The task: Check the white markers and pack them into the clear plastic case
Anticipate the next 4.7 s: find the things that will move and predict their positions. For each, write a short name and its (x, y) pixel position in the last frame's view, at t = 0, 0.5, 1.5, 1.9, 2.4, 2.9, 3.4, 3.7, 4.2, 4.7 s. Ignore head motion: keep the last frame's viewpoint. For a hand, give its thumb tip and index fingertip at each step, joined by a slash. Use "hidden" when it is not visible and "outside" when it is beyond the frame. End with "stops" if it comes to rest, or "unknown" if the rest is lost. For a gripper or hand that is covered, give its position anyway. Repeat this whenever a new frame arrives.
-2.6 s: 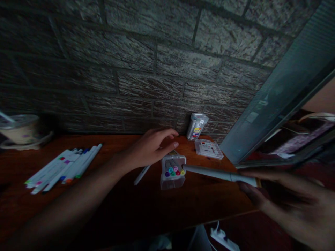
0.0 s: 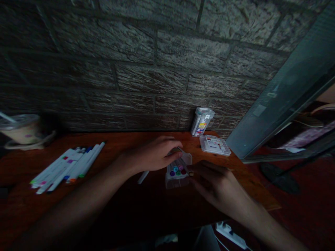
white marker with green ends: hidden hidden hidden hidden hidden (112, 136) (142, 140) (149, 139) (151, 133) (181, 135)
left hand: (183, 153)/(185, 152) (182, 153)/(185, 153) (157, 139)/(161, 142) (123, 143)/(123, 142) (107, 144)/(102, 144) (120, 136)/(115, 134) (144, 142)/(147, 139) (147, 143)/(151, 140) (148, 138)/(151, 132) (175, 138)/(176, 134)
right hand: (193, 177)/(187, 173) (190, 175)/(185, 171) (183, 138)/(181, 140) (185, 137)/(182, 141) (186, 138)/(183, 139) (186, 138)/(182, 140) (186, 138)/(183, 140) (187, 138)/(184, 138) (190, 129)/(186, 131) (192, 131)/(190, 130)

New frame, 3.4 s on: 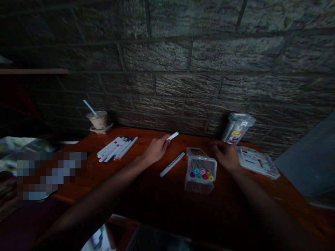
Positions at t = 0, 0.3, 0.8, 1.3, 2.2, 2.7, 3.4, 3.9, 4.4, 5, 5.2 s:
white marker with green ends: (169, 139) (174, 139) (177, 133) (207, 138) (201, 142) (198, 141) (197, 140) (197, 139) (197, 140) stops
left hand: (170, 140)/(173, 139) (172, 141)/(176, 139) (174, 137)/(177, 132) (199, 139)/(201, 136) (187, 143)/(187, 140) (181, 139)/(185, 138) (185, 140)/(185, 137) (184, 140)/(185, 137) (183, 139)/(184, 136) (187, 140)/(185, 139) (188, 140)/(186, 140)
right hand: (214, 145)/(209, 146) (214, 144)/(211, 145) (218, 134)/(214, 136) (219, 134)/(217, 134) (210, 144)/(212, 138) (212, 141)/(211, 136) (210, 145)/(212, 139) (211, 142)/(210, 138) (212, 144)/(211, 137) (209, 146)/(210, 139) (209, 144)/(210, 141)

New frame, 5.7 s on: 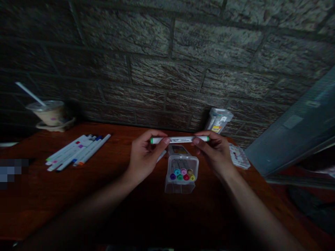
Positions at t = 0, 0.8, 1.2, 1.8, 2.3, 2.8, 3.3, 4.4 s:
white marker with green ends: (180, 140) (180, 139) (181, 139) (180, 136) (179, 134) (178, 134) (179, 134) (180, 137)
left hand: (170, 138)/(167, 138) (170, 137)/(168, 136) (169, 136)/(167, 135) (165, 133)/(164, 134) (160, 130)/(163, 129) (157, 129)/(162, 128) (154, 131)/(161, 128) (172, 138)/(166, 136)
right hand: (193, 140)/(194, 136) (193, 139)/(195, 136) (193, 139)/(195, 135) (196, 137)/(197, 134) (200, 133)/(196, 130) (203, 131)/(196, 128) (205, 131)/(195, 132) (193, 139)/(196, 136)

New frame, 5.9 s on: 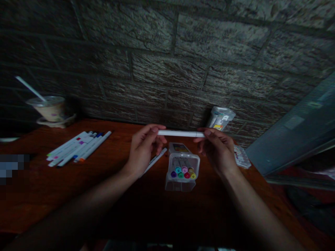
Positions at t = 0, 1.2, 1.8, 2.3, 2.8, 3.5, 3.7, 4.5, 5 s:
left hand: (161, 128)/(165, 128) (163, 130)/(166, 127) (174, 136)/(167, 135) (173, 136)/(167, 134) (165, 128)/(165, 127) (156, 125)/(164, 124) (156, 126)/(163, 123) (169, 132)/(167, 131) (174, 138)/(167, 137)
right hand: (204, 131)/(199, 130) (205, 129)/(199, 130) (195, 135)/(196, 133) (193, 136)/(197, 136) (200, 132)/(198, 132) (206, 129)/(197, 129) (206, 131)/(198, 129) (200, 133)/(200, 133) (192, 138)/(198, 137)

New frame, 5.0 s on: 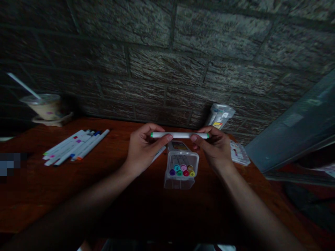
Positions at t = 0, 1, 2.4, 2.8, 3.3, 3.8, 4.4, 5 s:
white marker with green ends: (180, 135) (179, 129) (180, 131) (180, 135) (180, 131) (179, 129) stops
left hand: (172, 135)/(165, 135) (159, 123)/(163, 122) (168, 130)/(163, 129) (171, 135)/(163, 135) (166, 129)/(164, 127) (157, 123)/(162, 123) (156, 123)/(162, 122) (156, 126)/(161, 122)
right hand: (191, 135)/(197, 134) (202, 127)/(197, 126) (196, 130)/(198, 128) (190, 136)/(198, 133) (196, 130)/(199, 130) (202, 127)/(199, 128) (205, 126)/(198, 126) (204, 127)/(197, 127)

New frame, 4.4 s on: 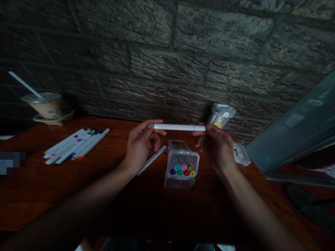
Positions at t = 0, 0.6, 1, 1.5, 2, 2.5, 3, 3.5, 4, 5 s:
white marker with green ends: (180, 127) (179, 126) (181, 128) (181, 134) (181, 135) (179, 130) stops
left hand: (156, 122)/(162, 121) (157, 125)/(161, 121) (161, 124)/(163, 122) (171, 133)/(165, 133) (170, 133)/(165, 133) (161, 127)/(163, 126) (157, 125)/(162, 125) (160, 123)/(163, 125) (168, 130)/(166, 128) (160, 123)/(163, 124)
right hand: (206, 126)/(199, 125) (204, 126)/(197, 126) (204, 126)/(201, 131) (192, 134)/(198, 133) (192, 132)/(197, 134) (201, 128)/(199, 131) (205, 128)/(200, 129) (203, 126)/(199, 127) (194, 132)/(197, 129) (200, 128)/(196, 128)

